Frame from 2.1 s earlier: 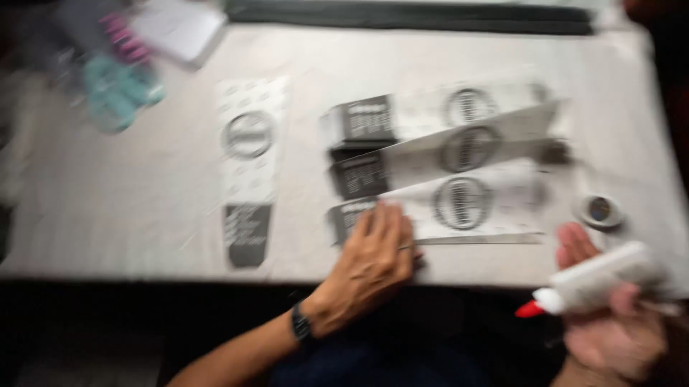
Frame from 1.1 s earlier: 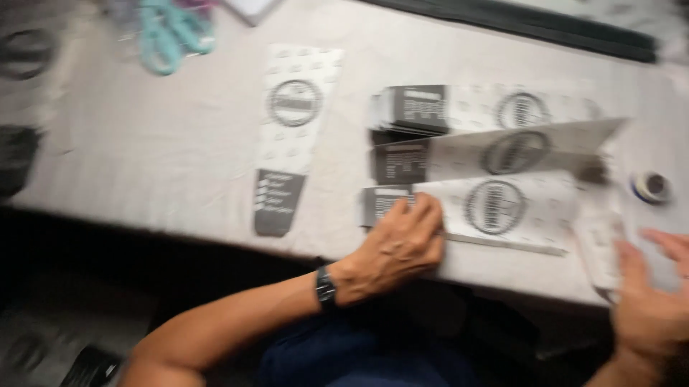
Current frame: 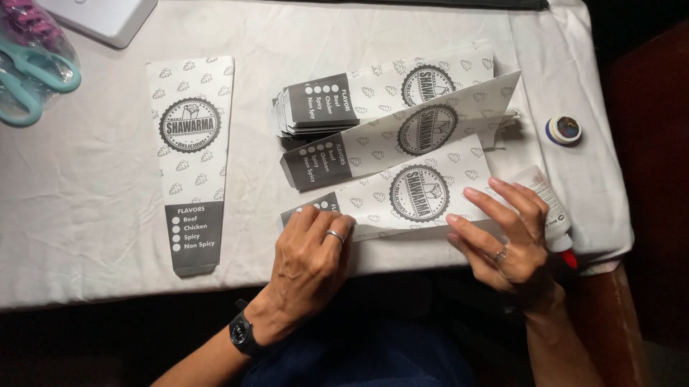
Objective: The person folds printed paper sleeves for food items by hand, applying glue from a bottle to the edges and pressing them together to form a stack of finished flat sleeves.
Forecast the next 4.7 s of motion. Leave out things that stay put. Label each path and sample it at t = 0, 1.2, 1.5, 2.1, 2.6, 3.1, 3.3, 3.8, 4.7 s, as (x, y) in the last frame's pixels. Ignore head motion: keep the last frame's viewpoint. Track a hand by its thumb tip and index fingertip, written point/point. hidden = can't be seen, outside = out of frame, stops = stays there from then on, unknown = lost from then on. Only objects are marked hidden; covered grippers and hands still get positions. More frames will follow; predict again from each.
printed shawarma paper sleeve: (398, 198) (399, 197) (397, 199) (396, 214) (396, 218) (397, 215) (397, 216) (397, 218) (401, 215)
left hand: (336, 221)/(346, 227) (335, 237)/(342, 229) (336, 235)/(347, 229) (328, 252)/(330, 250) (334, 252)/(341, 244) (332, 258)/(341, 247) (346, 261)/(343, 248) (348, 254)/(336, 253) (356, 257)/(350, 224)
right hand: (451, 229)/(449, 217) (460, 241)/(455, 229) (459, 235)/(452, 224) (456, 244)/(454, 235) (467, 249)/(459, 242) (465, 246)/(461, 239) (446, 235)/(452, 234) (414, 253)/(425, 178) (534, 209)/(552, 185)

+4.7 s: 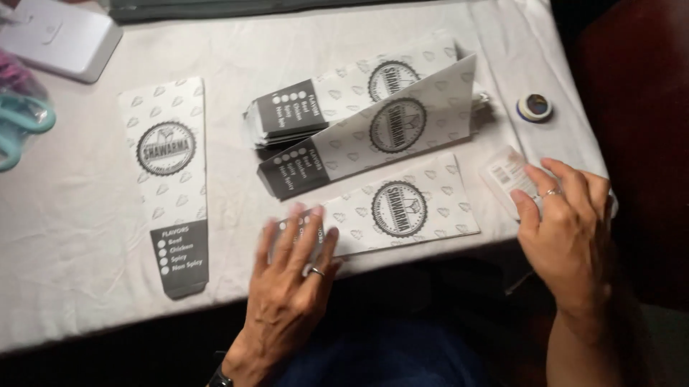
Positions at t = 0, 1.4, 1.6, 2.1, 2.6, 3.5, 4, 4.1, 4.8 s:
white glue bottle with red tip: (515, 185) (535, 223) (542, 226) (371, 248) (399, 279) (449, 273) (531, 185) (522, 174) hidden
printed shawarma paper sleeve: (379, 213) (381, 214) (382, 214) (390, 200) (384, 217) (385, 213) (377, 222) (365, 240) (207, 347)
printed shawarma paper sleeve: (377, 134) (377, 134) (377, 134) (377, 134) (377, 134) (377, 134) (377, 134) (377, 134) (386, 185)
left hand: (340, 260)/(329, 228) (326, 220)/(313, 227) (330, 219)/(308, 227) (332, 210)/(328, 209) (322, 265)/(337, 249) (313, 282)/(333, 256) (349, 269)/(360, 252) (330, 273)/(342, 254) (260, 269)/(254, 258)
right hand: (511, 191)/(526, 165) (523, 231)/(560, 222) (532, 233)/(568, 225) (350, 258)/(375, 240) (389, 257)/(377, 254) (451, 285)/(448, 235) (530, 181)/(554, 151) (520, 160)/(534, 127) (475, 152)/(484, 150)

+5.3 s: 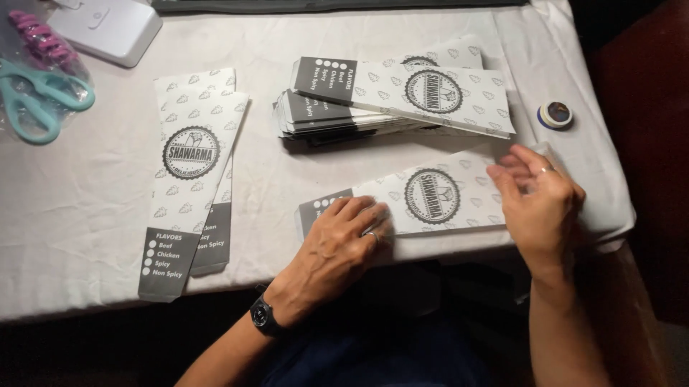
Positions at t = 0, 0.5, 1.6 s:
white glue bottle with red tip: hidden (638, 201) (499, 223)
left hand: (384, 233)/(391, 221) (367, 206)/(369, 208) (376, 187)/(367, 188)
right hand: (497, 166)/(512, 149) (600, 213)/(636, 191) (482, 231)/(505, 223)

